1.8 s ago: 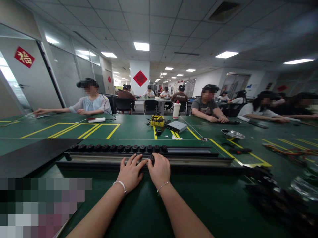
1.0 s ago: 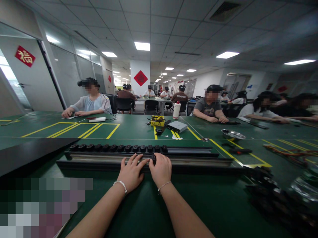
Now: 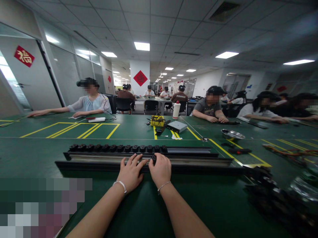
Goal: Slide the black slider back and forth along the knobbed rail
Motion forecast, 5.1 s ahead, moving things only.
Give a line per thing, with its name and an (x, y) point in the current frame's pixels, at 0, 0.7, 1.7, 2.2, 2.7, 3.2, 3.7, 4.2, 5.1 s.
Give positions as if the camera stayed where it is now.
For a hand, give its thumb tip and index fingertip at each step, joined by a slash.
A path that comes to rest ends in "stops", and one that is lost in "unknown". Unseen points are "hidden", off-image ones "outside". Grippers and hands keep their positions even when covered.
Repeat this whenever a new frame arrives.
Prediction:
black slider: (154, 159) (154, 158) (157, 158) (157, 158) (157, 158) (158, 158) (159, 158) (159, 158) (161, 158)
right hand: (153, 159)/(154, 156) (153, 160)/(155, 155) (155, 158)/(157, 155) (156, 159)/(157, 155) (156, 159)/(157, 156) (157, 159)/(158, 155) (158, 159)/(159, 156) (158, 159)/(159, 155) (160, 159)/(161, 155)

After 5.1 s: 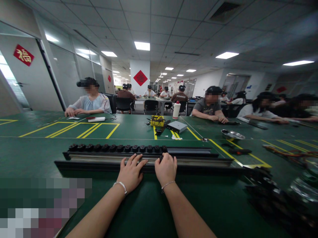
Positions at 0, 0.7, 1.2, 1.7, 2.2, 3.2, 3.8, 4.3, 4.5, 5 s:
black slider: (161, 158) (163, 158) (164, 158) (166, 158) (168, 159) stops
left hand: (140, 172)/(147, 161) (140, 172)/(148, 161) (140, 172)/(147, 161) (139, 172)/(147, 161) (149, 168)/(147, 164) (158, 168)/(158, 157) (158, 168)/(159, 159) (158, 168)/(158, 163) (158, 169)/(157, 163) (162, 175)/(164, 161)
right hand: (161, 159)/(162, 155) (162, 159)/(164, 155) (162, 159)/(164, 155) (165, 159)/(168, 153) (166, 159)/(166, 155) (166, 159)/(168, 156) stops

